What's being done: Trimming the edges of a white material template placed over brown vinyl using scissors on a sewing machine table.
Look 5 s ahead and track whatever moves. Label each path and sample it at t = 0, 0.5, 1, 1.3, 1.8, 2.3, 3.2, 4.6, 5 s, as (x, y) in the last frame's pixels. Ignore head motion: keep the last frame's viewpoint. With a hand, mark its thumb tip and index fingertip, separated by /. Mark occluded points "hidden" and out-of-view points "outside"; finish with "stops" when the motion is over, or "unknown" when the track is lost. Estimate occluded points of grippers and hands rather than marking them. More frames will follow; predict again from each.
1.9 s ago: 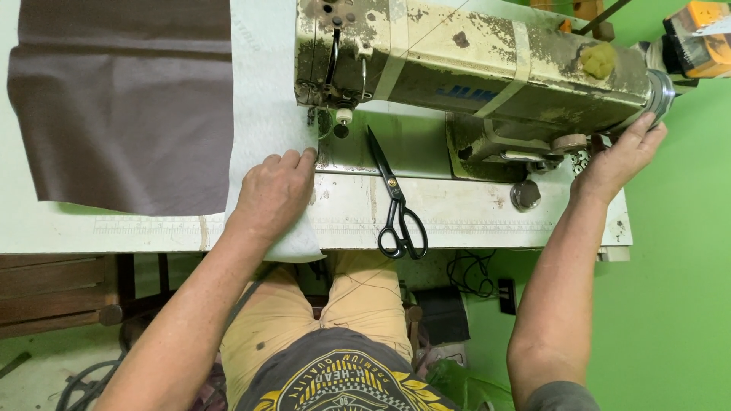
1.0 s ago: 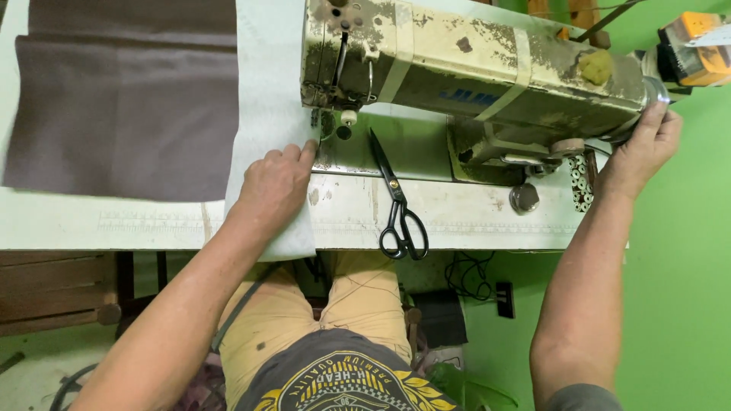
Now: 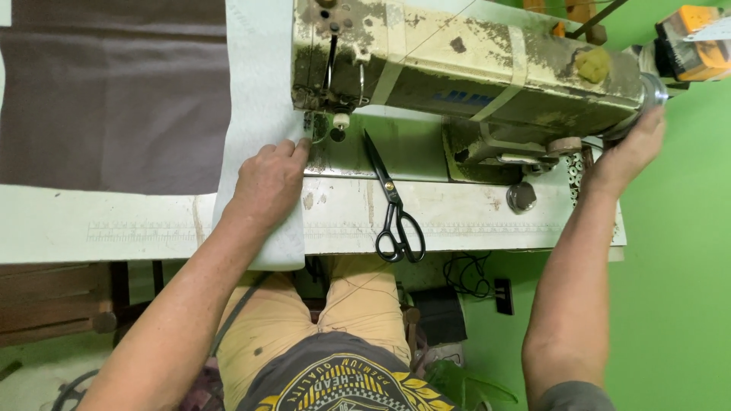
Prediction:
left hand: (291, 163)/(304, 139) (287, 162)/(304, 135) (294, 163)/(305, 138) (292, 161)/(303, 135) (294, 153)/(302, 148) (291, 153)/(296, 143) (299, 148)/(307, 142) stops
right hand: (658, 105)/(642, 91) (658, 108)/(636, 119) (665, 108)/(641, 89) (658, 96)/(646, 113) (664, 102)/(647, 114) (662, 102)/(647, 114) (651, 115)/(632, 128) (652, 107)/(628, 105) (631, 138)/(622, 135)

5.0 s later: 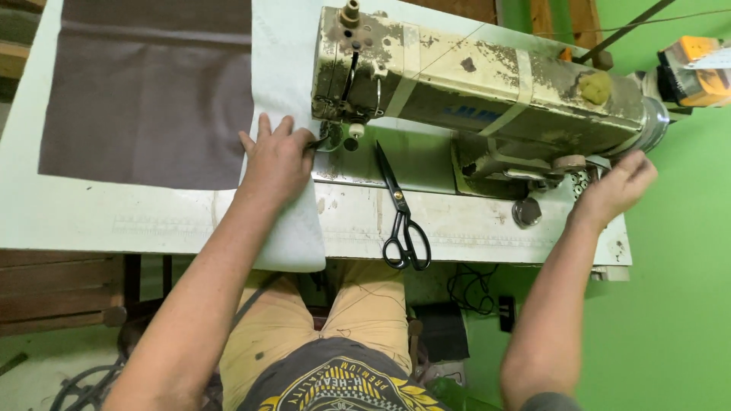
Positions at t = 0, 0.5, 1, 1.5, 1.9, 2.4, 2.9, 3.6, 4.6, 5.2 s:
white-backed material strip: (282, 119) (284, 117) (284, 136) (298, 132) (281, 130) (285, 127) (285, 128) (288, 124) stops
brown vinyl sheet: (148, 91) (155, 81) (117, 123) (128, 126) (120, 130) (128, 136) (127, 141) (129, 136) (121, 142) (130, 138)
left hand: (315, 152)/(315, 144) (308, 155)/(297, 155) (259, 193)/(239, 156) (281, 154)/(300, 154) (282, 157)/(279, 144) (328, 179)/(327, 148) (325, 181)/(310, 141) (294, 173)/(311, 157) (291, 175)/(313, 153) (298, 168)/(316, 147)
right hand: (641, 158)/(632, 154) (288, 193)/(307, 168) (358, 190)/(362, 173) (376, 219)/(374, 207) (264, 287)/(263, 285) (259, 293)/(255, 289) (268, 305)/(263, 301) (323, 301)/(311, 282) (671, 130)/(652, 139) (675, 121)/(659, 132)

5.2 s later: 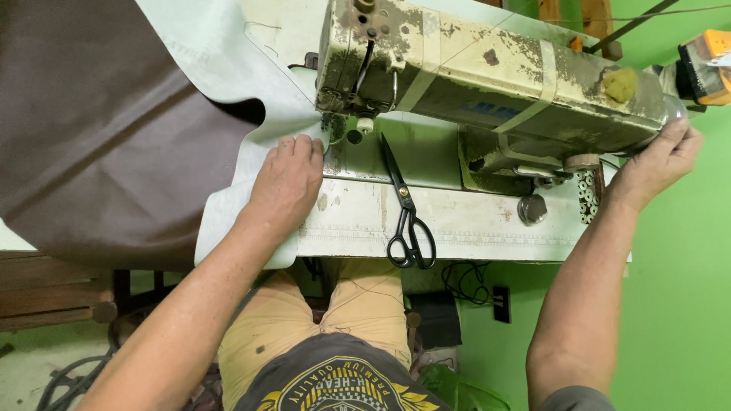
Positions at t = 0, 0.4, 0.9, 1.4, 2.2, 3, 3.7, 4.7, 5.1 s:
white-backed material strip: (286, 114) (285, 109) (289, 106) (290, 112) (291, 108) (289, 106) (289, 105) (287, 95) (286, 86)
brown vinyl sheet: (110, 135) (118, 132) (122, 130) (118, 135) (114, 130) (120, 127) (114, 129) (121, 123) (131, 116)
left hand: (295, 166)/(315, 143) (303, 151)/(314, 137) (306, 191)/(303, 142) (278, 183)/(290, 155) (272, 211)/(329, 188) (289, 199)/(314, 182) (296, 196)/(323, 173) (303, 172)/(329, 150) (302, 164)/(331, 140)
right hand: (684, 122)/(666, 132) (682, 128)/(664, 133) (681, 130)/(663, 133) (683, 130)/(663, 130) (683, 128)/(662, 131) (684, 128)/(660, 132) (689, 105)/(674, 114) (684, 121)/(672, 121) (682, 124)/(668, 124)

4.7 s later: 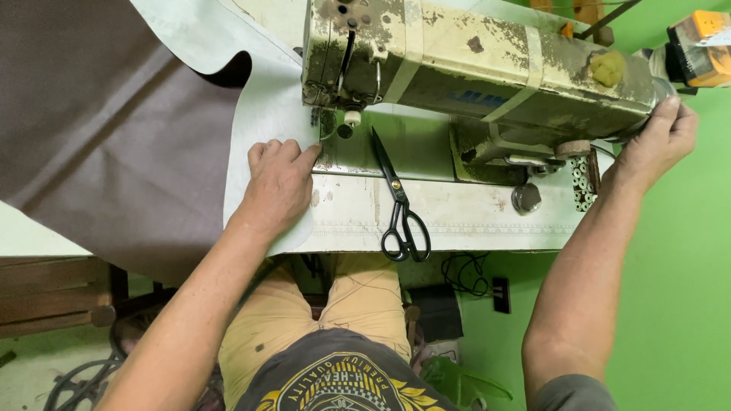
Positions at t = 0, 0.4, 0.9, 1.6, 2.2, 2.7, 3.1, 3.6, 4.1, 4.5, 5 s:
white-backed material strip: (274, 91) (273, 83) (275, 75) (274, 75) (273, 72) (270, 70) (269, 64) (270, 61) (270, 63) (267, 64) (263, 62)
brown vinyl sheet: (107, 126) (117, 118) (117, 113) (126, 116) (128, 115) (125, 121) (134, 121) (137, 122) (131, 130) (130, 138) (133, 138)
left hand: (294, 169)/(319, 146) (293, 161)/(321, 136) (291, 169)/(303, 165) (296, 161)/(312, 151) (298, 155)/(313, 144) (293, 148)/(312, 134) (284, 151)/(306, 140) (296, 158)/(307, 154) (286, 159)/(310, 153) (305, 157)/(314, 148) (298, 143)/(315, 132)

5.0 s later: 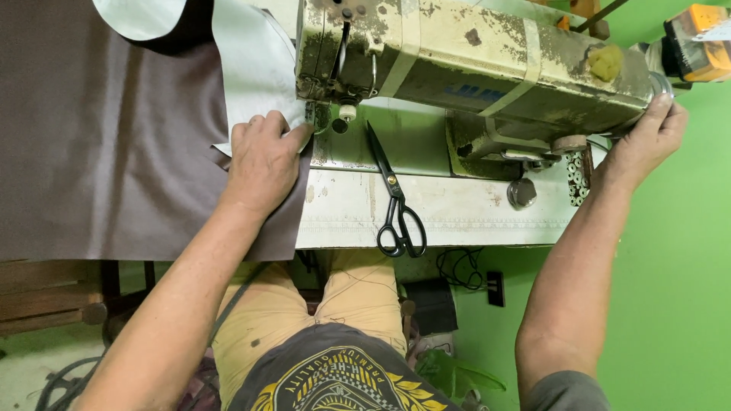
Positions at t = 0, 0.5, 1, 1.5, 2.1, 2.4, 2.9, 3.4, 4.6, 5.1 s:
white-backed material strip: (254, 55) (259, 56) (257, 56) (256, 54) (255, 50) (254, 51) (247, 45) (241, 31) stops
brown vinyl sheet: (119, 135) (127, 131) (125, 132) (125, 131) (126, 127) (130, 125) (104, 120) stops
left hand: (291, 139)/(308, 128) (293, 165)/(302, 151) (291, 168)/(309, 156) (299, 162)/(307, 151) (301, 149)/(309, 133) (287, 153)/(300, 133) (238, 132)/(248, 123) (234, 118)/(231, 113) (297, 161)/(291, 135) (291, 161)/(294, 119)
right hand: (667, 101)/(652, 104) (668, 100)/(653, 102) (666, 99)/(652, 105) (668, 100)/(656, 101) (668, 101)/(655, 100) (668, 106)/(673, 104) (394, 226)/(402, 217) (328, 168)/(326, 157) (326, 161)/(321, 142) (322, 170)/(315, 153)

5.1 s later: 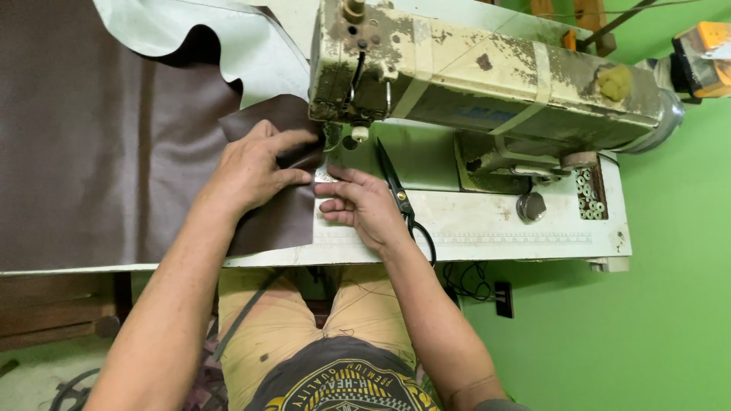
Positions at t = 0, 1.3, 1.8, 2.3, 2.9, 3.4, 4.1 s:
white-backed material strip: (255, 53) (253, 53) (263, 62) (264, 70) stops
black tailor scissors: (404, 205) (404, 205) (405, 205) (416, 200) (399, 197) (384, 183) (383, 183)
left hand: (306, 179)/(309, 137) (285, 146)/(252, 104) (304, 182)/(305, 178) (300, 196)/(304, 182) (307, 188)/(300, 179) (301, 188)/(302, 184) (312, 192)/(308, 189)
right hand: (336, 187)/(328, 170) (407, 184)/(415, 199) (404, 251)/(413, 213) (439, 238)/(429, 201) (434, 208)/(414, 194) (414, 193)/(394, 176) (414, 192)/(392, 175)

